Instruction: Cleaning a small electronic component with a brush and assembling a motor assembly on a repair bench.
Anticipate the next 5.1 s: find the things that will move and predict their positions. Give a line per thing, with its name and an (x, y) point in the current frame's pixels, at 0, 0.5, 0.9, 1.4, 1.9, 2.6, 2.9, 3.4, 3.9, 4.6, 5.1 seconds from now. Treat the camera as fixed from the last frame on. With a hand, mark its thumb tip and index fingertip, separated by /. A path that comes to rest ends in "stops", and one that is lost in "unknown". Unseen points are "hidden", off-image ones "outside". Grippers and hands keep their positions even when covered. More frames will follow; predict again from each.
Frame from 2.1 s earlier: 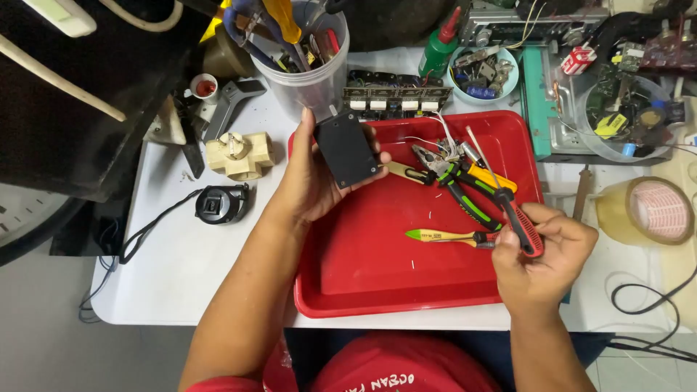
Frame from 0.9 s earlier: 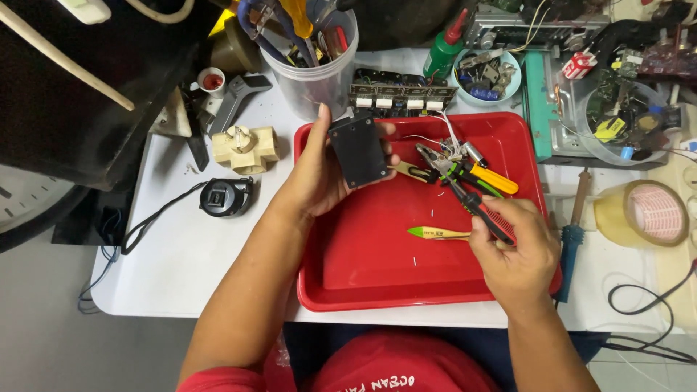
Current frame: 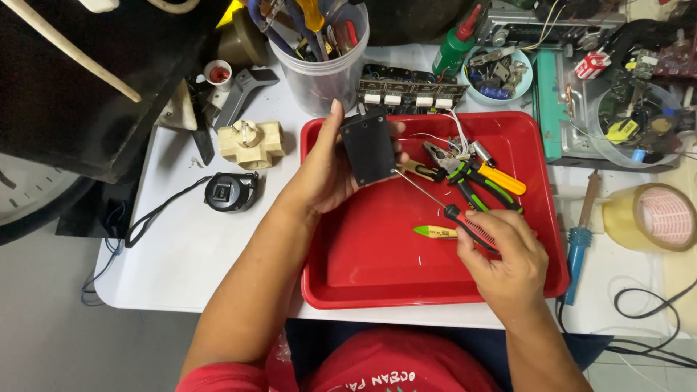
small black box with logo sticker: (368, 148) (378, 152) (382, 155) (383, 155) (387, 157) (342, 135) (347, 139) (352, 140) (351, 128) (346, 129) (370, 137)
red and black screwdriver: (451, 211) (445, 213) (436, 212) (435, 214) (443, 216) (379, 220) (370, 228) (370, 224) stops
wooden paintbrush with green tip: (442, 232) (442, 232) (442, 232) (442, 232) (442, 232) (442, 232) (442, 232) (442, 232) (442, 232) (442, 232) (462, 232)
left hand: (336, 101)/(403, 126) (381, 107)/(404, 132) (391, 130)/(407, 122) (389, 134)/(405, 126) (376, 132)/(403, 149) (290, 92)/(379, 111) (299, 95)/(384, 116) (302, 96)/(389, 117) (378, 129)/(377, 118) (353, 113)/(364, 108) (383, 158)/(375, 127)
right hand: (459, 226)/(468, 215) (455, 227)/(457, 218) (444, 227)/(446, 216) (439, 232)/(446, 219) (454, 229)/(457, 220) (383, 243)/(383, 227) (381, 247)/(381, 223) (373, 248)/(379, 226) (370, 249)/(380, 222) (385, 284)/(382, 266) (459, 242)/(464, 239)

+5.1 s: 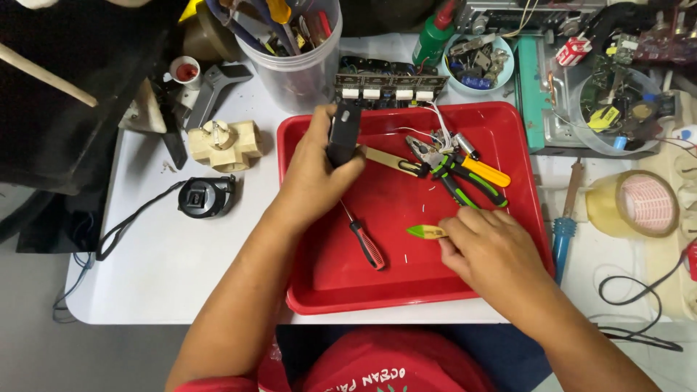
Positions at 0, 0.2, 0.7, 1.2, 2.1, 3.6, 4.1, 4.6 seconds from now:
small black box with logo sticker: (344, 134) (355, 143) (359, 159) (362, 163) hidden (371, 161) (368, 168) (373, 167)
wooden paintbrush with green tip: (440, 232) (493, 209) (493, 186) (492, 181) (529, 171) (496, 165) (465, 157) (484, 147)
left hand: (359, 156)/(349, 123) (359, 165)/(360, 124) (375, 153)/(382, 134) (381, 159)/(386, 140) (440, 345)/(493, 322) (376, 183)/(373, 159) stops
right hand: (441, 238)/(446, 234) (489, 222)/(499, 206) (494, 193)/(490, 184) (493, 185)/(490, 175) (541, 154)/(523, 163) (509, 161)/(503, 148) (471, 151)/(466, 146) (487, 139)/(485, 137)

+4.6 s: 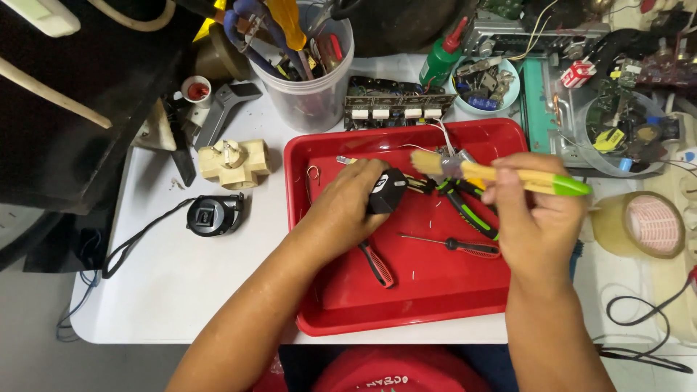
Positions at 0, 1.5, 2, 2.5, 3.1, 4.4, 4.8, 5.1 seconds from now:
small black box with logo sticker: (386, 191) (374, 190) (393, 262) (405, 280) (403, 284) (403, 284) (402, 281) (384, 230)
wooden paintbrush with green tip: (498, 174) (518, 192) (508, 244) (461, 107) (470, 89) (477, 12) (597, 31) (609, 147)
green circuit board with white resistors: (397, 103) (397, 103) (397, 103) (397, 103) (392, 89) (404, 74) stops
left hand: (386, 207)/(387, 187) (392, 208)/(374, 187) (420, 286)/(391, 227) (428, 304)/(410, 250) (423, 309)/(409, 254) (427, 308)/(410, 254) (426, 307)/(411, 253) (410, 258)/(375, 232)
right hand: (503, 168)/(500, 165) (554, 187)/(529, 181) (535, 248)/(518, 235) (439, 118)/(435, 98) (442, 91)/(431, 83) (457, 20)/(468, 17) (553, 18)/(557, 38) (611, 109)/(576, 112)

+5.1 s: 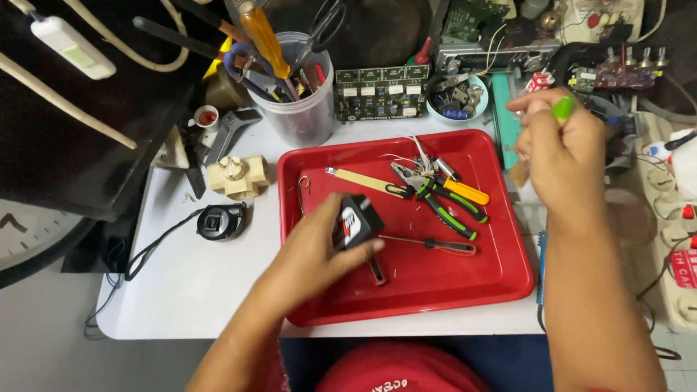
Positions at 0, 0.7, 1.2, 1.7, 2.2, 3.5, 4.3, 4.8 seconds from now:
small black box with logo sticker: (357, 223) (358, 185) (359, 189) (357, 185) (360, 190) (356, 194) (336, 174) (347, 182)
wooden paintbrush with green tip: (541, 139) (476, 181) (467, 181) (458, 189) (463, 185) (449, 184) (473, 168) (430, 166)
left hand: (380, 245)/(350, 226) (373, 213)/(370, 177) (370, 212)/(368, 185) (376, 211)/(360, 182) (370, 206)/(353, 185) (355, 201)/(350, 188) (315, 150)/(352, 156) (332, 159)/(360, 157)
right hand: (537, 107)/(511, 113) (501, 169)/(482, 169) (483, 181)/(474, 174) (473, 189)/(463, 182) (467, 180)/(460, 177) (450, 175)/(443, 178) (494, 155)/(479, 163) (432, 166)/(428, 159)

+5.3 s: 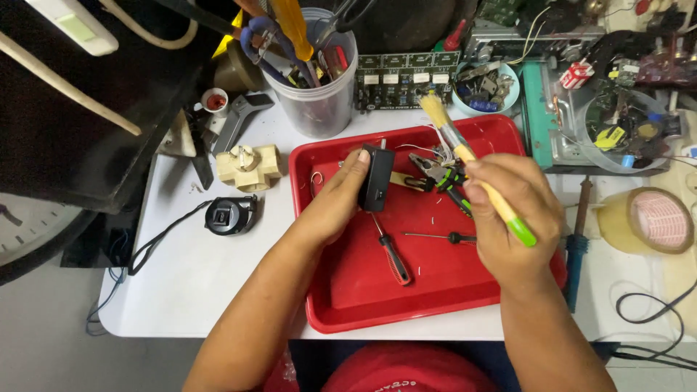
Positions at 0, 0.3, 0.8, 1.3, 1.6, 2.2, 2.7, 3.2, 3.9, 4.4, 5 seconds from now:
small black box with logo sticker: (376, 177) (375, 175) (370, 174) (358, 162) (361, 162) (356, 165) (361, 162) (356, 160) (360, 165) (360, 166) (368, 168)
wooden paintbrush with green tip: (475, 168) (445, 205) (464, 208) (442, 227) (449, 224) (443, 237) (430, 234) (449, 229) (437, 229) stops
left hand: (370, 148)/(375, 143) (369, 148)/(376, 143) (370, 154)/(383, 159) (342, 135)/(378, 156) (345, 134)/(370, 159) (343, 136)/(365, 160) (342, 132)/(364, 154) (339, 131)/(361, 149) (338, 135)/(372, 155) (343, 131)/(379, 154) (346, 144)/(374, 155)
right hand: (474, 185)/(470, 165) (450, 212)/(436, 205) (470, 217)/(456, 206) (433, 226)/(433, 223) (440, 223)/(437, 223) (442, 252)/(436, 236) (427, 256)/(424, 237) (445, 253)/(438, 241) (429, 270)/(433, 235) (426, 268)/(432, 242) (425, 255)/(426, 235)

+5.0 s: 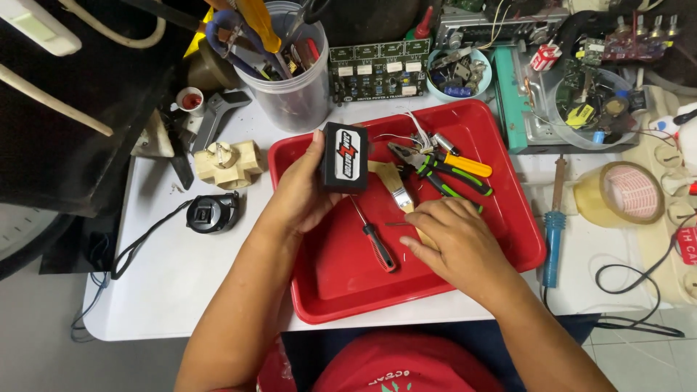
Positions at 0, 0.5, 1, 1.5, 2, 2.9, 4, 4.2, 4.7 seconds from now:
small black box with logo sticker: (345, 158) (352, 150) (364, 162) (374, 168) (378, 168) (388, 155) stops
left hand: (321, 134)/(351, 145) (325, 133)/(353, 132) (352, 158)/(360, 143) (387, 198)/(381, 156) (388, 197)/(380, 149) (372, 167)/(373, 150) (385, 192)/(367, 130) (386, 191)/(369, 130) (365, 180)/(363, 148)
right hand: (406, 241)/(406, 221) (406, 214)/(404, 193) (399, 173)/(388, 145) (414, 173)/(392, 144) (398, 190)/(398, 135) (410, 172)/(413, 123) (407, 192)/(412, 128) (407, 190)/(413, 127) (408, 181)/(421, 136)

